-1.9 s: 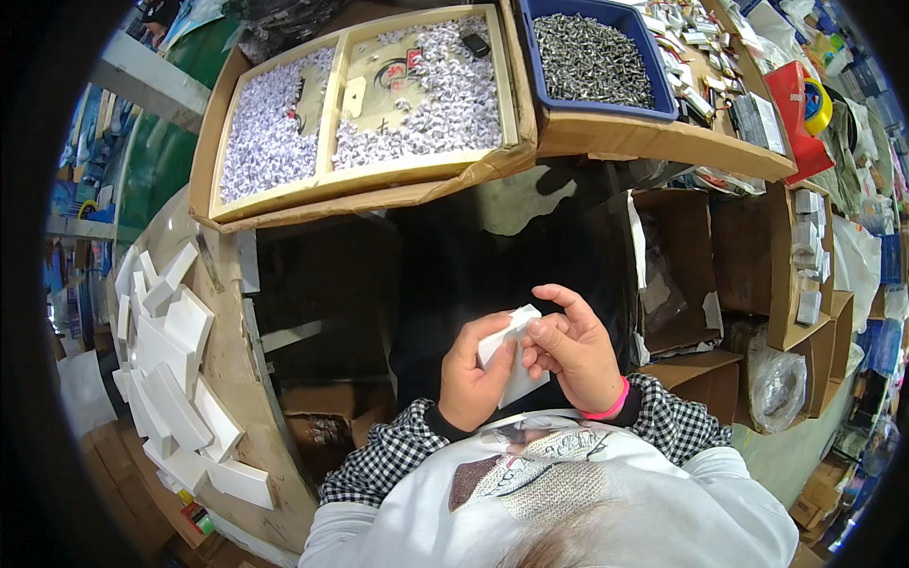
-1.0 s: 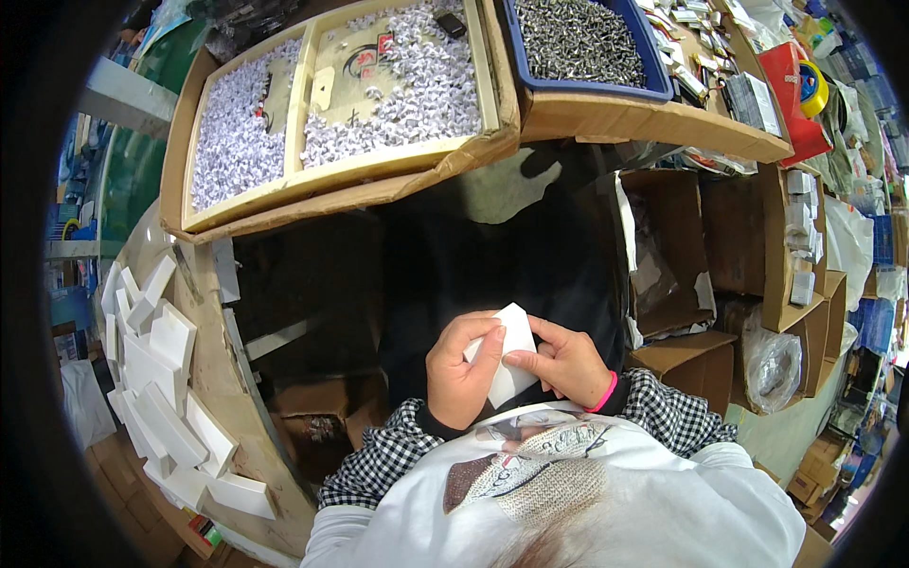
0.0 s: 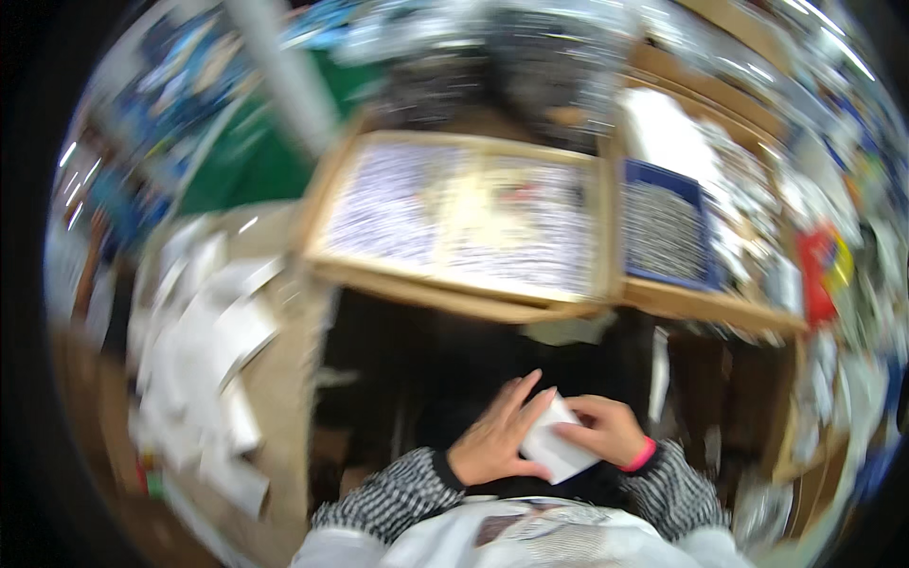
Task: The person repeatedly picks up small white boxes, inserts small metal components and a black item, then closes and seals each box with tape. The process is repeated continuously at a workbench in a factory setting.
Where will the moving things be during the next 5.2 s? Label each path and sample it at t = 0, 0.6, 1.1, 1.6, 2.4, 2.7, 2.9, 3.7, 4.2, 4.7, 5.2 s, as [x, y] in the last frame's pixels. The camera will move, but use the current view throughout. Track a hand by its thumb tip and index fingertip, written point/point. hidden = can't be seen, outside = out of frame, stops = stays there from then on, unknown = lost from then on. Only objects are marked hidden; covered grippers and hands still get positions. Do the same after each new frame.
small white cardboard box: [560, 440] [207, 288] [196, 271] stops
small white cardboard box: [660, 131] [660, 131] [660, 131] [660, 131] [679, 117] [674, 162] [543, 342] [581, 419] [576, 412] [558, 438] [558, 452]
left hand: [554, 463]/[557, 389] [192, 350]/[161, 325] [242, 347]/[227, 322] [573, 426]/[583, 408] [538, 406]/[548, 390] [544, 399]/[550, 311] [527, 457]/[572, 288] [574, 468]/[589, 401] [551, 412]/[585, 390] [535, 434]/[533, 400] [543, 433]/[550, 429]
right hand: [559, 433]/[560, 410] outside unknown

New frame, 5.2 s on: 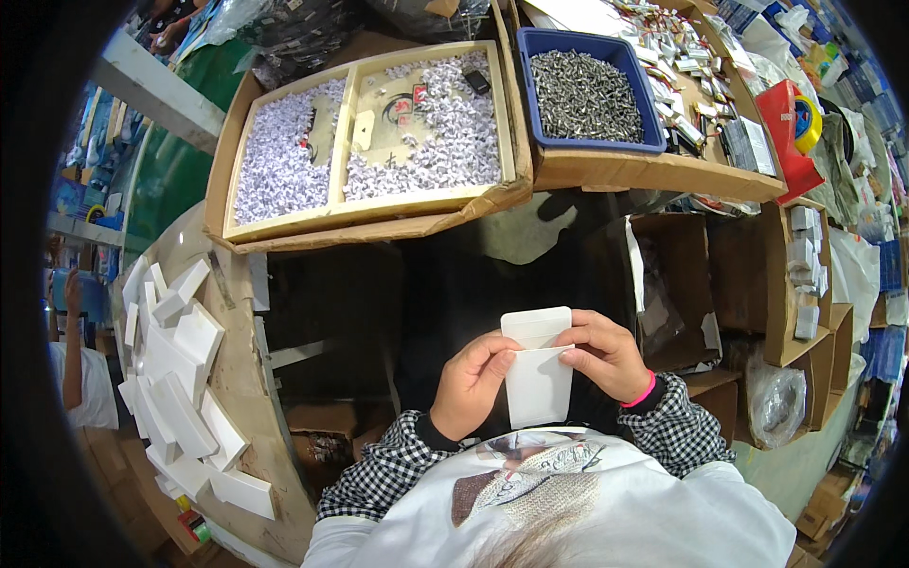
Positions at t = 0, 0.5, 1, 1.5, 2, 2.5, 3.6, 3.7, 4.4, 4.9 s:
small white cardboard box: [537, 372] [553, 367] [556, 376] [556, 392] [555, 389] [552, 385] [538, 378] [538, 379] [543, 384] [519, 370]
left hand: [511, 356]/[518, 350] [534, 333]/[543, 313] [554, 341]/[555, 335] [564, 365]/[574, 311] [579, 404]/[583, 325] [554, 369]/[565, 335] [553, 378]/[545, 331] [553, 378]/[544, 331] [535, 355]/[537, 342] [512, 338]/[510, 328]
right hand: [562, 360]/[556, 342] [580, 333]/[576, 300] [588, 334]/[587, 333] [576, 368]/[563, 351] [571, 367]/[564, 353] [575, 360]/[566, 337] [571, 364]/[565, 337] [570, 365]/[565, 339] [582, 345]/[579, 336] [815, 164]/[803, 164]

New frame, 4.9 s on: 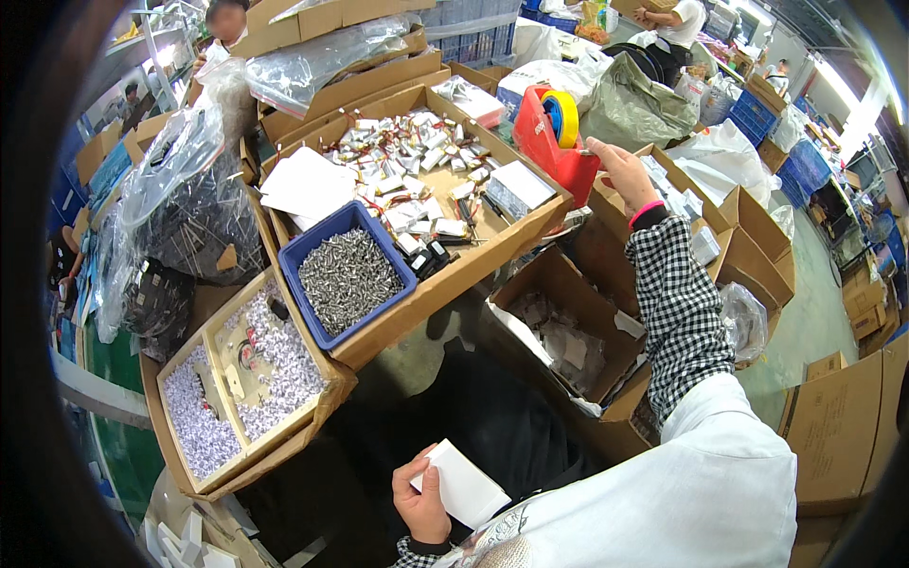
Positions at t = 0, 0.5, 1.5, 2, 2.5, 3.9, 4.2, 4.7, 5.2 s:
small white cardboard box: [463, 484] [458, 484] [449, 484] [446, 487] [455, 490] [462, 489] [470, 494] [400, 474] [402, 467]
folded paper leaflet: [521, 185] [521, 185] [521, 185] [521, 185] [521, 185] [535, 177] [469, 207] [470, 227] [444, 201]
right hand: [593, 139]/[587, 146] [604, 131]/[598, 142] [478, 375]/[470, 368] [437, 457]/[435, 437] [438, 473]/[440, 456] [525, 158]/[528, 143] [471, 182]/[466, 162] [471, 240]/[465, 211] [455, 207]/[438, 197]

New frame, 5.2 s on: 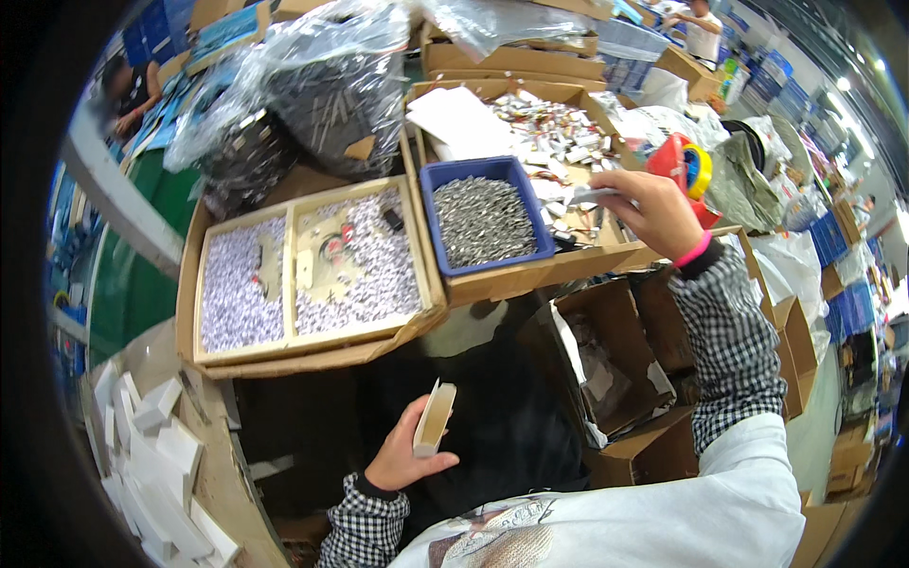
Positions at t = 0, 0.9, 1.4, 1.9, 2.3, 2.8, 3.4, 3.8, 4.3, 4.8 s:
small white cardboard box: [435, 419] [471, 424] [465, 410] [440, 415] [449, 416] [448, 421] [437, 428] [448, 417] [468, 433] [465, 437]
folded paper leaflet: [594, 195] [463, 398] hidden hidden hidden hidden hidden hidden hidden hidden
small black screwdriver: hidden hidden hidden hidden [598, 223] hidden hidden hidden [452, 406] [446, 395]
small black plastic component: hidden hidden hidden hidden hidden hidden hidden [531, 255] [470, 417] hidden
left hand: [460, 461]/[439, 395] [501, 455]/[477, 391] [483, 460]/[481, 393] [460, 451]/[461, 396] [470, 450]/[471, 396] [465, 457]/[464, 397] [457, 461]/[455, 405] [462, 456]/[476, 398] [467, 455]/[501, 411] [468, 461]/[501, 421]
right hand: [604, 204]/[593, 189] [498, 409]/[486, 398] [444, 236]/[439, 228] [382, 196]/[385, 198] [605, 212]/[603, 206] [590, 227]/[589, 224] [602, 186]/[599, 184] [548, 250]/[540, 234] [466, 407]/[454, 390] [460, 406]/[457, 390]

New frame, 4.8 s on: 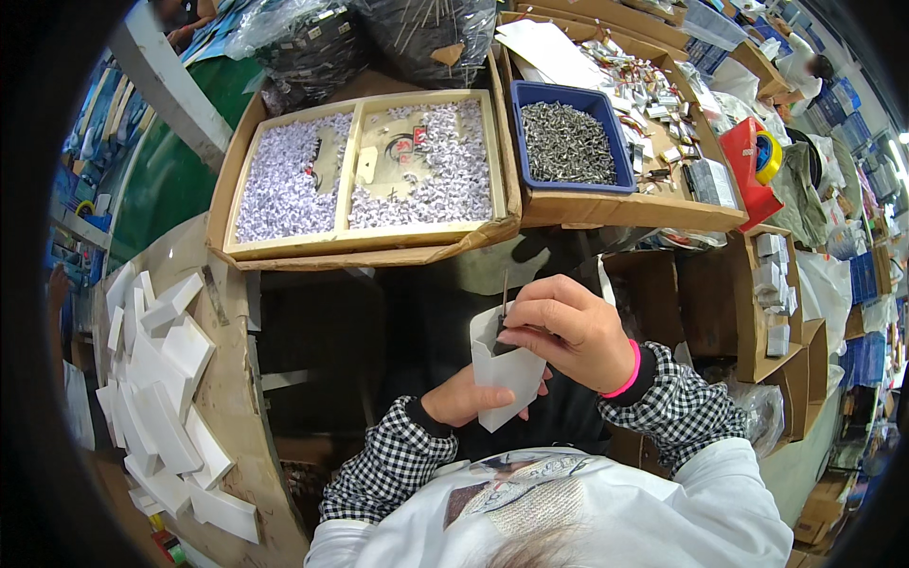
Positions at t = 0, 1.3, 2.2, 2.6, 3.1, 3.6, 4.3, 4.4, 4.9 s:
small white cardboard box: [506, 369] [503, 356] [474, 340] [454, 341] [484, 351] [483, 347] [494, 336] [497, 344] [508, 364]
left hand: [509, 393]/[542, 360] [506, 395]/[522, 346] [476, 375]/[491, 335] [464, 371]/[480, 321] [503, 378]/[518, 331] [500, 381]/[512, 327] [510, 369]/[516, 322] [512, 370]/[518, 325] [502, 372]/[466, 321]
right hand: [514, 330]/[517, 311] [426, 173]/[429, 164] [344, 136]/[350, 134] [433, 296]/[429, 285] [502, 317]/[501, 303] [562, 144]/[568, 142] [536, 264]/[538, 251] [521, 310]/[526, 297] [545, 360]/[540, 331]

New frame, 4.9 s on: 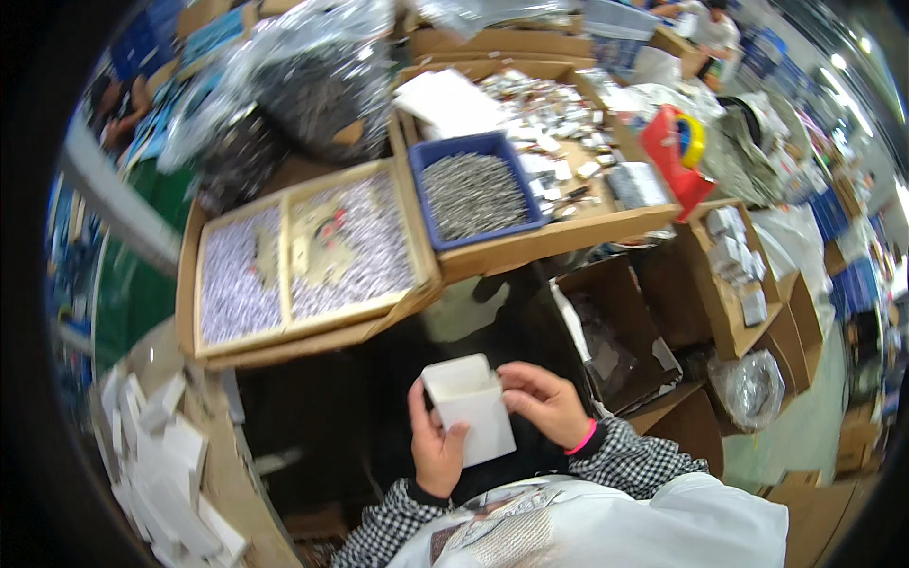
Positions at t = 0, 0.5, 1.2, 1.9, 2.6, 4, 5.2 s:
small white cardboard box: [470, 410] [480, 434] [488, 441] [505, 425] [498, 443] [484, 447] [476, 443]
left hand: [465, 420]/[424, 378] [461, 436]/[446, 412] [467, 426]/[472, 409] [536, 444]/[478, 387] [505, 440]/[483, 407] [462, 433]/[468, 425] [454, 436]/[452, 416]
right hand: [504, 400]/[493, 373] [506, 422]/[495, 410] [510, 416]/[502, 406] [514, 415]/[498, 399] [519, 414]/[505, 407] [716, 195]/[711, 191] [695, 208]/[687, 203]

